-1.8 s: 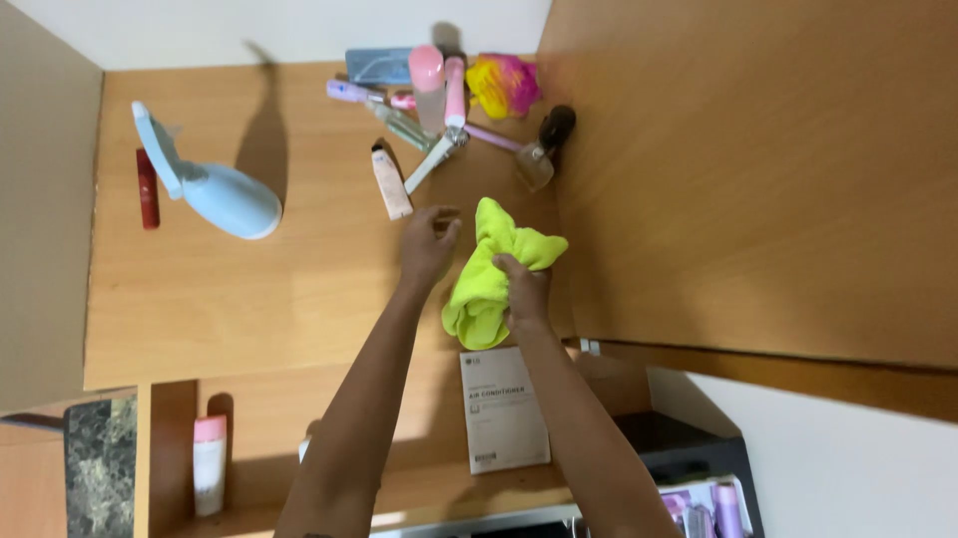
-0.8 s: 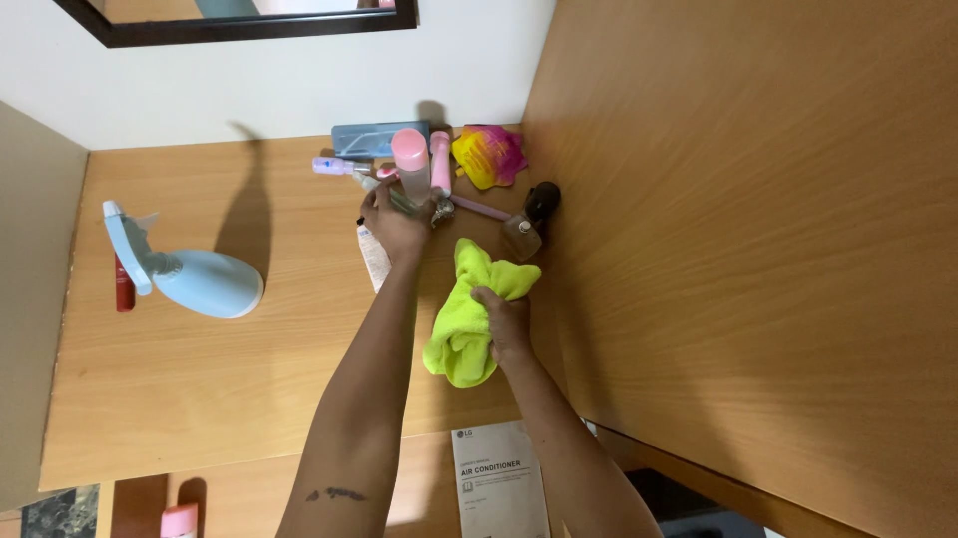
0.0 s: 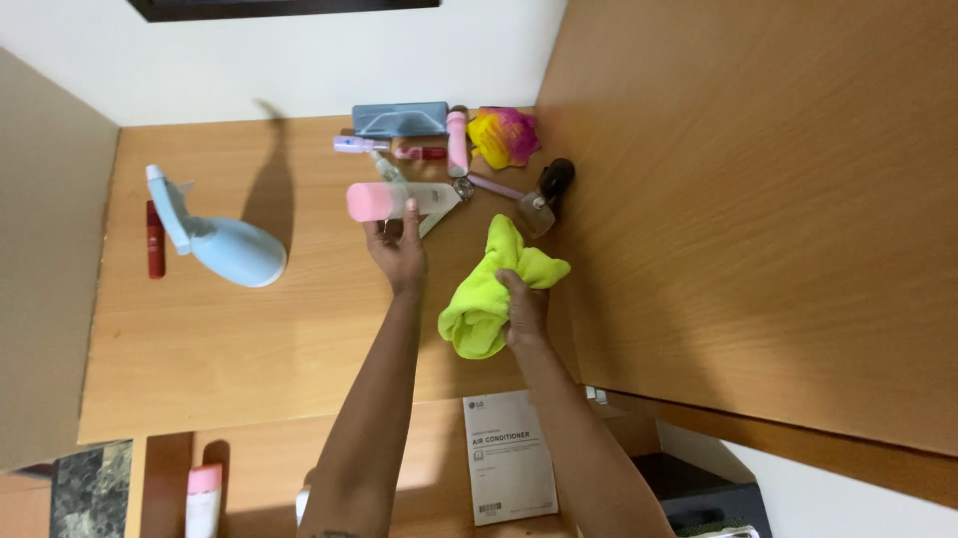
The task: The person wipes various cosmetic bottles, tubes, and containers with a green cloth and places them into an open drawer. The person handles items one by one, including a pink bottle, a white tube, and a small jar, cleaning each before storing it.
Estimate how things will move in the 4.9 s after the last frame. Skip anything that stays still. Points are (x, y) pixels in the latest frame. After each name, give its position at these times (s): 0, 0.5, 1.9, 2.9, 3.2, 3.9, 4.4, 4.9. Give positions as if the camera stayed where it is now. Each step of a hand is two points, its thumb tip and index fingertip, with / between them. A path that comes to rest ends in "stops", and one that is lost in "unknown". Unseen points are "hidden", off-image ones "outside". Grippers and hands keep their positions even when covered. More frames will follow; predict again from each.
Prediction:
neon green cloth: (489, 290) (431, 342) (274, 466) outside outside outside outside (292, 492)
clear bottle with pink cap: (401, 200) (346, 343) outside (188, 500) (184, 500) outside (185, 509) outside
left hand: (410, 204)/(388, 190) (317, 327)/(358, 307) (249, 526)/(274, 475) (228, 503)/(241, 469) (220, 499)/(236, 464) (140, 526)/(197, 480) (156, 510)/(209, 454) (138, 520)/(203, 476)
right hand: (499, 272)/(511, 258) (436, 361)/(444, 321) (266, 496)/(245, 457) outside outside outside/(254, 530) outside/(238, 534) (274, 503)/(280, 472)

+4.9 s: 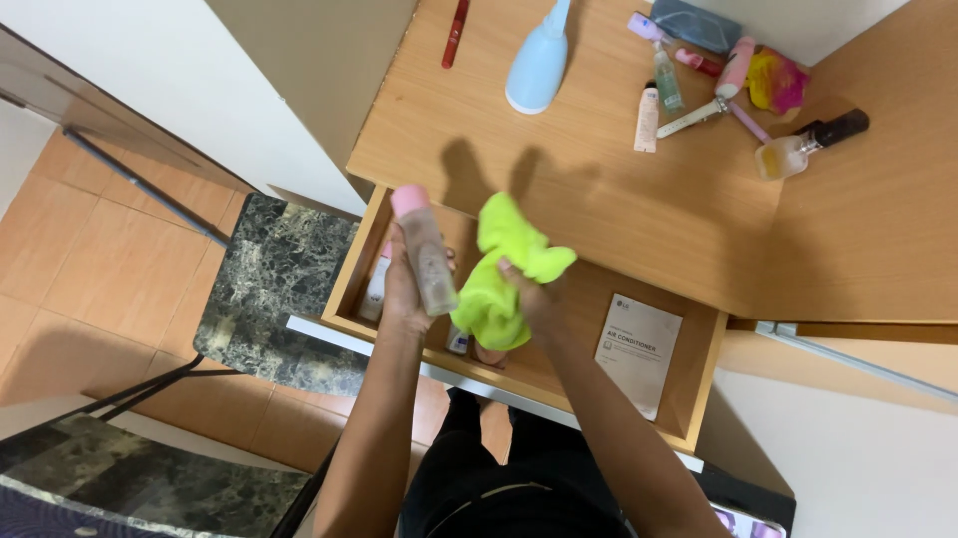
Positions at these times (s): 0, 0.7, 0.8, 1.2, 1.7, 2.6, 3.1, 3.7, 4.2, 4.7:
neon green cloth: (504, 272) (517, 245) (517, 242) (538, 223) (507, 238) (499, 323) (499, 322) (499, 320) (509, 319) (522, 318)
clear bottle with pink cap: (424, 250) (476, 277) (482, 259) (476, 259) (452, 270) (421, 268) (412, 270) stops
left hand: (389, 229)/(433, 229) (489, 258)/(480, 227) (497, 258)/(481, 222) (489, 281)/(452, 221) (447, 243)/(454, 239) (439, 272)/(413, 252) (424, 282)/(397, 244) (414, 281)/(407, 242) (406, 273)/(401, 246) (402, 280)/(400, 242)
right hand: (493, 271)/(499, 254) (508, 249)/(501, 219) (506, 254)/(501, 222) (525, 219)/(529, 203) (500, 223)/(502, 205) (485, 301)/(488, 287) (485, 299)/(490, 286) (486, 296)/(489, 283) (502, 291)/(503, 284) (520, 289)/(518, 285)

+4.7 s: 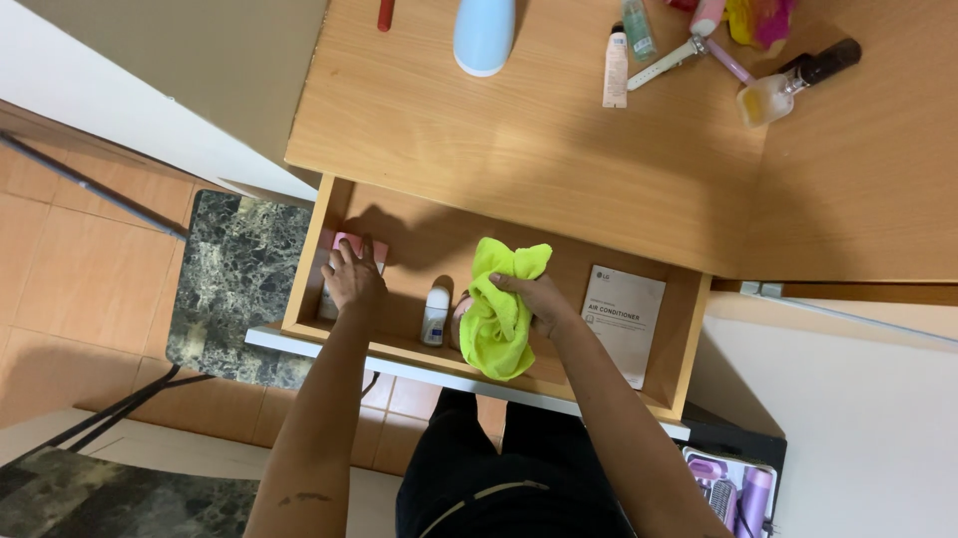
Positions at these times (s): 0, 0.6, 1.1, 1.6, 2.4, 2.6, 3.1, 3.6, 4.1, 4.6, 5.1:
neon green cloth: (498, 306) (508, 308) (535, 295) (626, 262) (711, 232) (708, 235) (678, 235) (553, 224) (495, 248) (547, 225) (519, 231)
clear bottle with pink cap: (374, 259) (363, 262) (364, 279) stops
square glass perfume bottle: (765, 100) (765, 100) (765, 100) (765, 100) (763, 108) (751, 120) (630, 156) (586, 180) (535, 206) (478, 236) (482, 221)
left hand: (372, 275)/(363, 235) (389, 274)/(378, 226) (445, 229)/(421, 198) (582, 178)/(581, 159) (760, 135)/(737, 79) (743, 143)/(739, 96) (593, 144)/(610, 139) (511, 196)/(528, 183) (480, 212)/(485, 199) (433, 210)/(465, 213) (483, 206)/(475, 195)
right hand: (492, 277)/(491, 271) (510, 276)/(508, 269) (539, 263)/(536, 255) (636, 240)/(635, 231) (697, 227)/(705, 225) (694, 228)/(702, 225) (679, 224)/(688, 215) (538, 246)/(560, 198) (505, 265)/(520, 210) (550, 200)/(552, 189) (497, 236)/(510, 213)

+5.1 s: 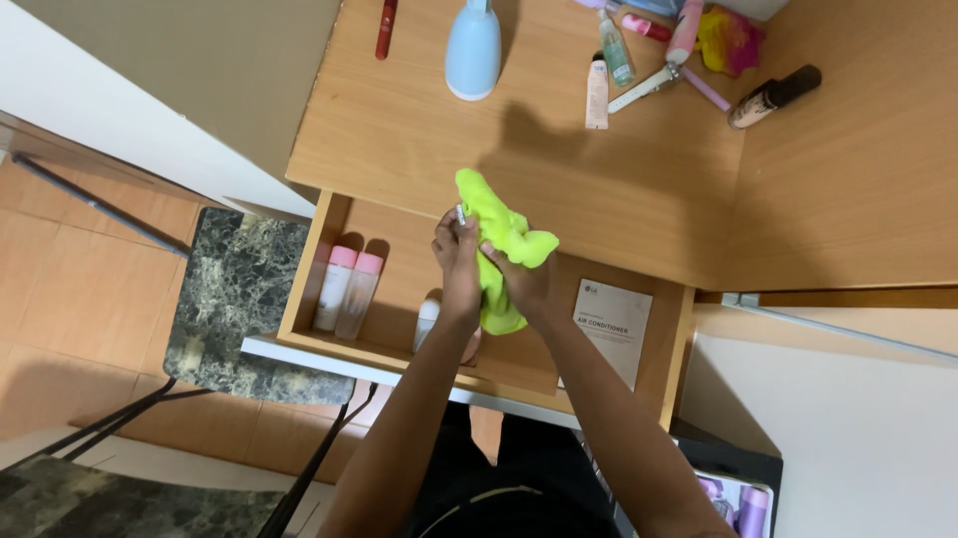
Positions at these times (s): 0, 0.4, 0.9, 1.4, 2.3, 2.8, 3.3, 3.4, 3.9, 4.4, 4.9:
neon green cloth: (501, 247) (496, 279) (506, 235) (480, 262) (497, 272) (492, 267) (484, 277) (482, 272) (557, 299) (591, 346) (514, 350)
square glass perfume bottle: (465, 236) (433, 230) (483, 260) (456, 260) (454, 267) (455, 277) (444, 272) (443, 269) (480, 277) (518, 320) (414, 296)
round pink compact case: (472, 344) (472, 344) (472, 344) (472, 344) (472, 344) (472, 344) (472, 344) (472, 344) (472, 344) (472, 344) (448, 339)
left hand: (468, 222)/(461, 211) (405, 210)/(445, 192) (465, 238)/(488, 233) (437, 234)/(467, 226) (412, 238)/(450, 246) (437, 241)/(467, 241) (424, 241)/(450, 237) (419, 230)/(455, 242) (471, 253)/(487, 249) (520, 320)/(503, 304) (435, 299)/(394, 298)
right hand: (480, 251)/(493, 229) (485, 309)/(482, 285) (496, 209)/(496, 206) (473, 242)/(480, 231) (478, 265)/(498, 244) (468, 264)/(486, 233) (458, 262)/(471, 241) (464, 247)/(476, 235) (567, 265)/(562, 259) (582, 313)/(586, 304) (484, 359)/(473, 319)

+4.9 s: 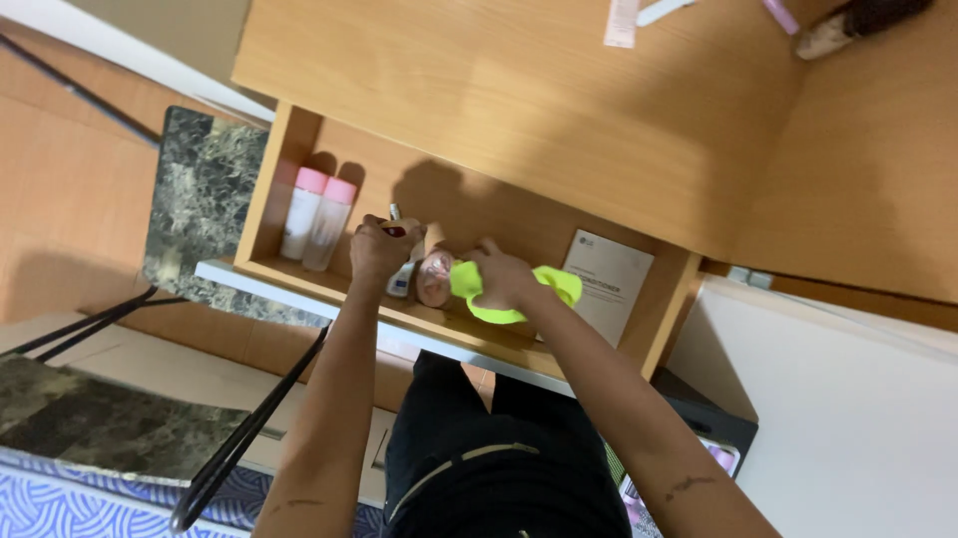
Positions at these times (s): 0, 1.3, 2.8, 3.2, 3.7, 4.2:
neon green cloth: (506, 294) (535, 302) (534, 306) (529, 310) (525, 314) (548, 284)
square glass perfume bottle: (395, 232) (415, 248) (429, 272) (427, 275) (423, 271) (417, 287)
white roll-on deodorant: (401, 278) (431, 284) (455, 279) (455, 279) (455, 279) (462, 262)
round pink compact case: (436, 278) (458, 280) (483, 284) (479, 285) (478, 289) (488, 295)
left hand: (424, 233)/(380, 228) (446, 250)/(415, 248) (458, 272)/(403, 240) (427, 249)/(429, 246) (433, 272)/(416, 245) (467, 273)/(445, 253)
right hand: (472, 303)/(464, 258) (515, 322)/(487, 272) (506, 311)/(501, 283) (500, 315)/(498, 273) (503, 322)/(496, 298) (538, 274)/(535, 254)

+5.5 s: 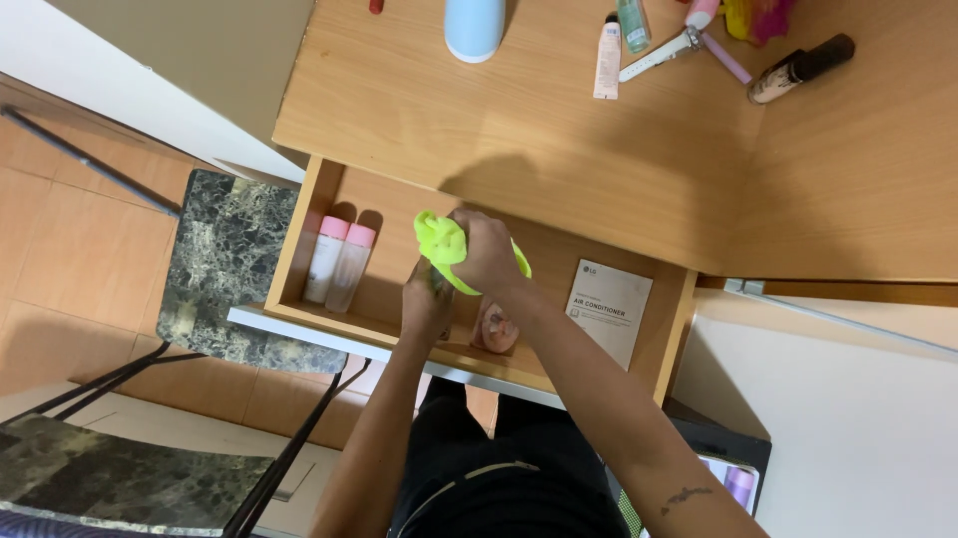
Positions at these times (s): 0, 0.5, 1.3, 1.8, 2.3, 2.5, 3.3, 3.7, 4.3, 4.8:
neon green cloth: (446, 247) (489, 239) (561, 298) (573, 323) (570, 323) (569, 322) (681, 224) (702, 184) (719, 182) (714, 190)
white roll-on deodorant: (437, 276) (430, 254) (467, 295) (465, 316) (455, 318) (455, 319) hidden hidden hidden hidden
foundation bottle with dark cap: (801, 67) (801, 67) (801, 67) (801, 67) (801, 67) (801, 67) (801, 67) (801, 67) (775, 92) (753, 89)
left hand: (453, 276)/(438, 248) (411, 240)/(442, 242) (478, 291)/(463, 266) (477, 311)/(454, 288) (464, 308)/(452, 282) (465, 308)/(450, 279) (689, 160)/(687, 147) (713, 125)/(715, 108) (742, 116)/(748, 74) (725, 121)/(733, 98)
right hand: (432, 246)/(449, 231) (477, 224)/(473, 215) (549, 281)/(560, 264) (558, 302)/(565, 287) (555, 300)/(562, 287) (557, 299)/(562, 287) (670, 216)/(713, 189) (687, 181)/(755, 155) (705, 173)/(766, 155) (706, 179)/(762, 160)

